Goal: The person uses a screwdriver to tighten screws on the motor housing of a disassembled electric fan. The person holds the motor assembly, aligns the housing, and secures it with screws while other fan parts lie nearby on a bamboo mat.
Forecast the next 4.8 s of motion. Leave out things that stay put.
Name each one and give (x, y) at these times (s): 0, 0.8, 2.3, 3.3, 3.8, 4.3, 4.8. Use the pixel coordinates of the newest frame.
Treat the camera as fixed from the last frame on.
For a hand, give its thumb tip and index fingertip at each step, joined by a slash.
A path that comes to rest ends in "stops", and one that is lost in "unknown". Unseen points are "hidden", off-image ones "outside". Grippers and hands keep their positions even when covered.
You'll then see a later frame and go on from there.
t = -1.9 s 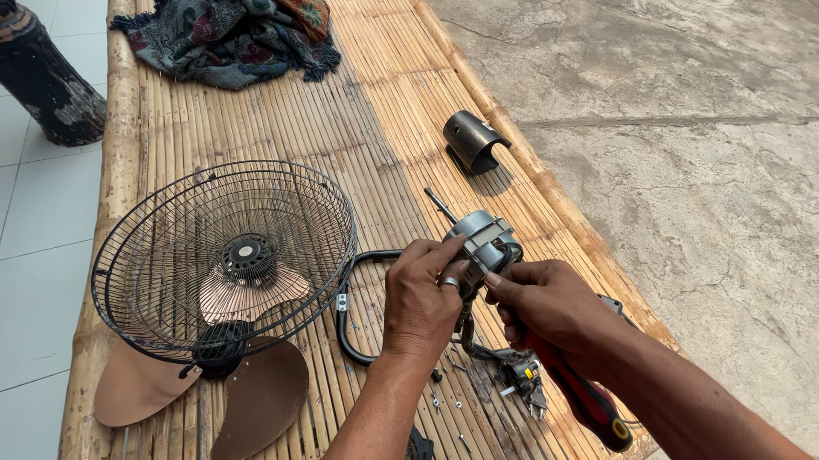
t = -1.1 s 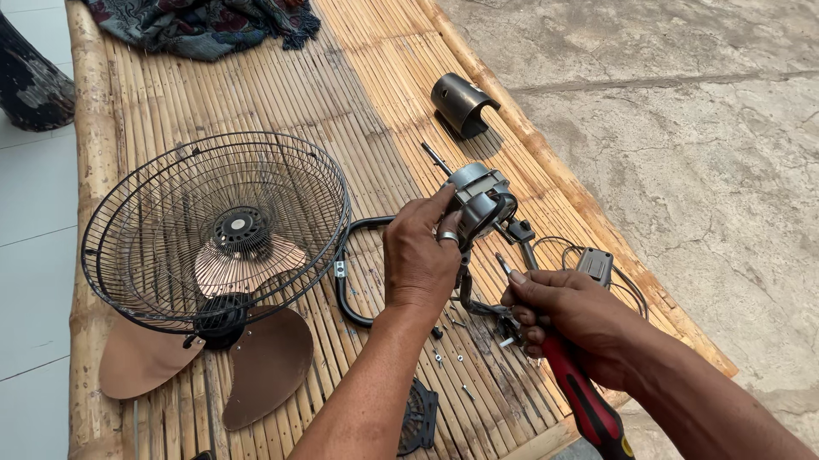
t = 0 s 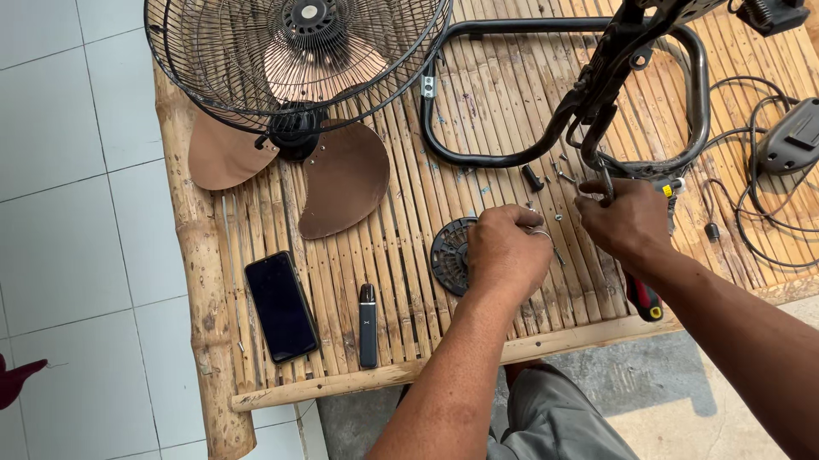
red and black screwdriver: (631, 262) (637, 268) (743, 328) outside (812, 353) (669, 291) (617, 283)
small silver screw: (567, 178) (571, 193) hidden hidden hidden (625, 168) hidden
left hand: (535, 245)/(536, 223) (553, 210)/(530, 201) (674, 160)/(637, 202) (785, 230)/(732, 239) (696, 202)/(672, 250) (569, 165)/(570, 154) (583, 146)/(594, 153)
right hand: (583, 200)/(590, 191) (590, 208)/(591, 220) (685, 187)/(670, 217) (777, 264)/(748, 279) (708, 247)/(700, 255) (659, 175)/(639, 177) (599, 165)/(582, 172)

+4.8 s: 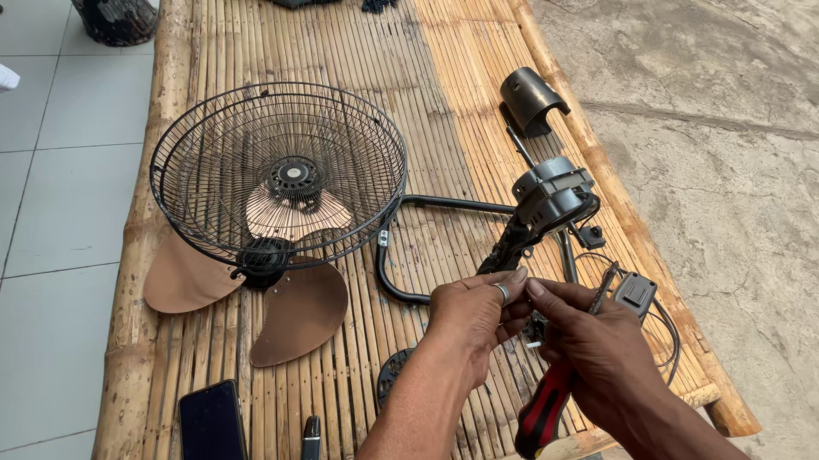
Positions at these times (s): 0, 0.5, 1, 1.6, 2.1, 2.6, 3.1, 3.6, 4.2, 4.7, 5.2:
red and black screwdriver: (561, 374) (580, 393) (561, 372) (516, 320) (528, 309) (553, 365) (573, 349) (575, 352) (552, 349) (547, 332) (545, 330)
fan motor on black tube stand: (540, 217) (540, 217) (524, 197) (523, 201) (522, 197) (523, 196) (525, 199) (523, 201) (524, 201) (529, 198) (531, 197)
left hand: (523, 273)/(528, 278) (484, 214)/(481, 215) (494, 213)/(496, 217) (507, 225)/(506, 232) (503, 226)/(504, 229) (500, 225)/(501, 225) (498, 227)/(502, 232) (501, 229)/(502, 231) (505, 232)/(505, 232) (475, 197)/(474, 201) (492, 187)/(496, 186)
right hand: (535, 286)/(522, 291) (558, 324)/(547, 327) (538, 289)/(525, 288) (524, 249)/(511, 254) (540, 247)/(535, 252) (542, 290)/(530, 295) (515, 272)/(511, 287) (514, 270)/(511, 292) (523, 271)/(522, 240) (528, 264)/(522, 228) (532, 260)/(523, 227)

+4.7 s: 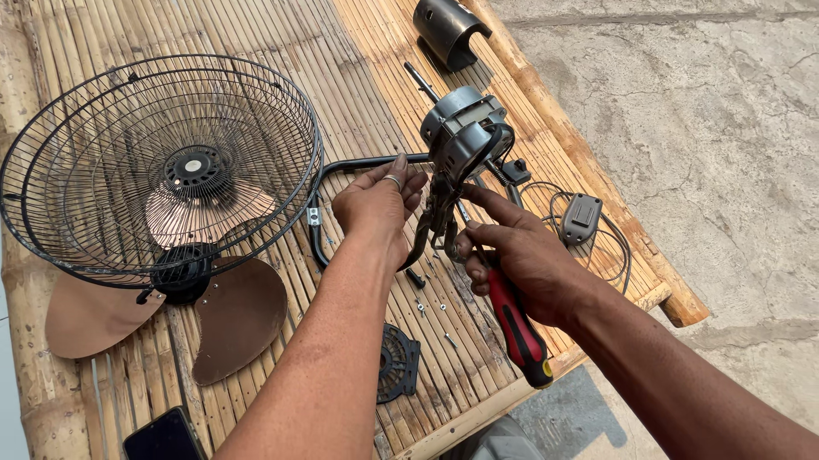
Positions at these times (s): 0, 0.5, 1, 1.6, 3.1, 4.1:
red and black screwdriver: (502, 294) (499, 291) (517, 275) (520, 263) (512, 258) (514, 255)
left hand: (402, 163)/(403, 167) (418, 149)/(424, 146) (421, 155)/(426, 155) (424, 157)/(431, 159) (419, 158)/(429, 159) (413, 163)/(425, 155)
right hand: (469, 228)/(458, 188) (473, 222)/(460, 186) (479, 208)/(465, 192) (475, 209)/(475, 214) (468, 202)/(471, 213) (468, 197)/(474, 216)

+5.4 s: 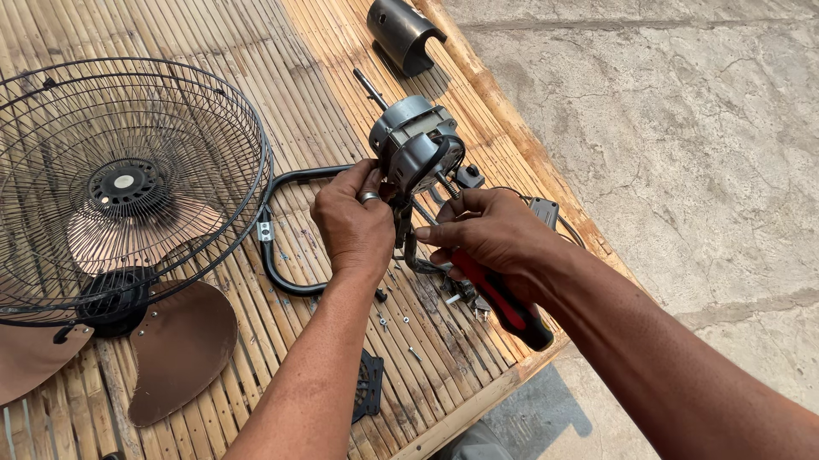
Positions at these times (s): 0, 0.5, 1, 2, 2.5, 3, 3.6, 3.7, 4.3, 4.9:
red and black screwdriver: (473, 272) (471, 273) (462, 279) (453, 281) stops
right hand: (423, 231)/(434, 232) (425, 220)/(426, 234) (416, 222)/(417, 239) (412, 219)/(412, 234) (410, 219)/(411, 236) (408, 219)/(410, 239) (410, 215)/(406, 237) (400, 218)/(405, 237) (397, 224)/(406, 236) (400, 227)/(407, 237)

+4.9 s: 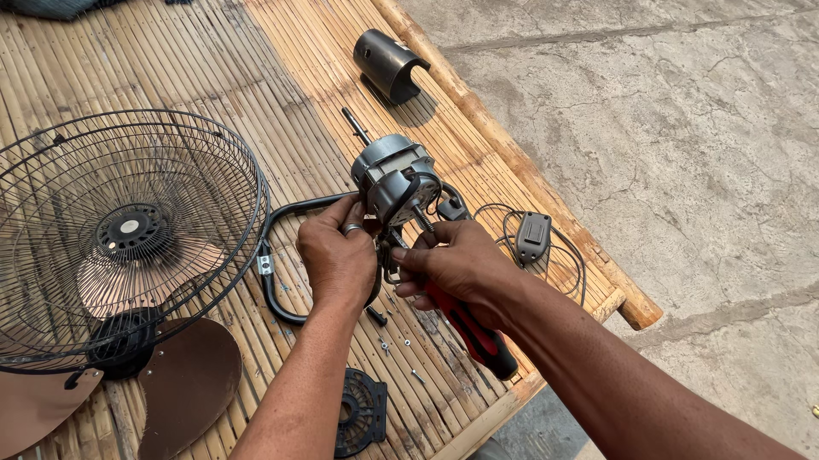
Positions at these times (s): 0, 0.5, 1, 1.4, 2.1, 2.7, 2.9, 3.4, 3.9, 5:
fan motor on black tube stand: (393, 197) (391, 200) (398, 204) (400, 204) stops
left hand: (361, 212)/(363, 198) (360, 214)/(365, 200) (350, 173)/(373, 207) (360, 173)/(379, 211) (398, 168)/(393, 209) (398, 172)/(386, 207) (401, 171)/(391, 206) (400, 172)/(393, 206) (398, 172)/(393, 205) (401, 173)/(397, 213)
right hand: (397, 254)/(406, 262) (404, 244)/(401, 269) (401, 261)/(407, 265) (408, 252)/(405, 273) (414, 250)/(409, 272) (413, 256)/(417, 271) (416, 255)/(416, 268) (421, 250)/(416, 272) (423, 248)/(415, 271) (414, 256)/(415, 273)

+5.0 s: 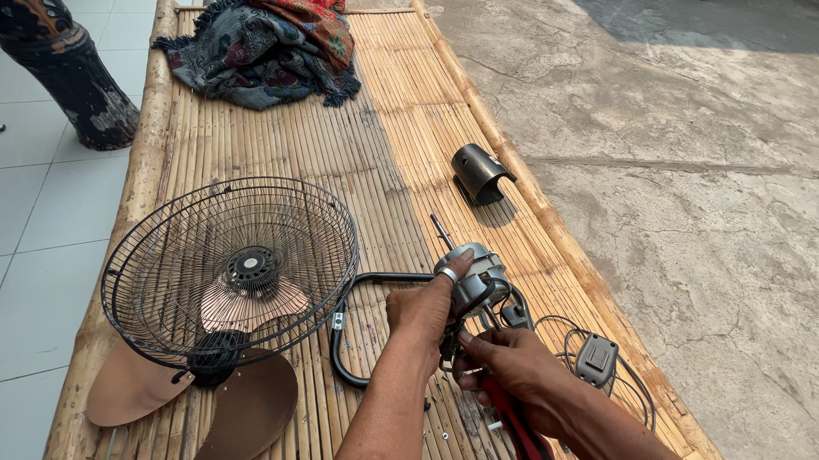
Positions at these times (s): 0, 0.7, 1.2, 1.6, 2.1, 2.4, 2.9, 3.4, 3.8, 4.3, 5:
red and black screwdriver: (499, 402) (502, 406) (503, 403) (496, 412) (499, 411) (497, 413) (495, 411) (503, 450) outside outside outside
fan motor on black tube stand: (467, 293) (468, 293) (467, 292) (467, 294) (464, 295) (463, 298) (463, 296) (462, 295) (468, 311) stops
left hand: (469, 263)/(460, 297) (468, 265)/(459, 299) (468, 263)/(459, 299) (466, 264)/(456, 302) (462, 263)/(456, 297) (459, 264)/(452, 297) (463, 265)/(454, 298) (460, 253)/(454, 297) (426, 362)/(421, 373) outside outside
right hand: (467, 341)/(465, 358) (465, 341)/(469, 352) (468, 338)/(467, 354) (464, 337)/(460, 357) (462, 335)/(461, 362) (462, 334)/(463, 361) (460, 338)/(462, 356) (476, 370)/(469, 404) outside outside outside

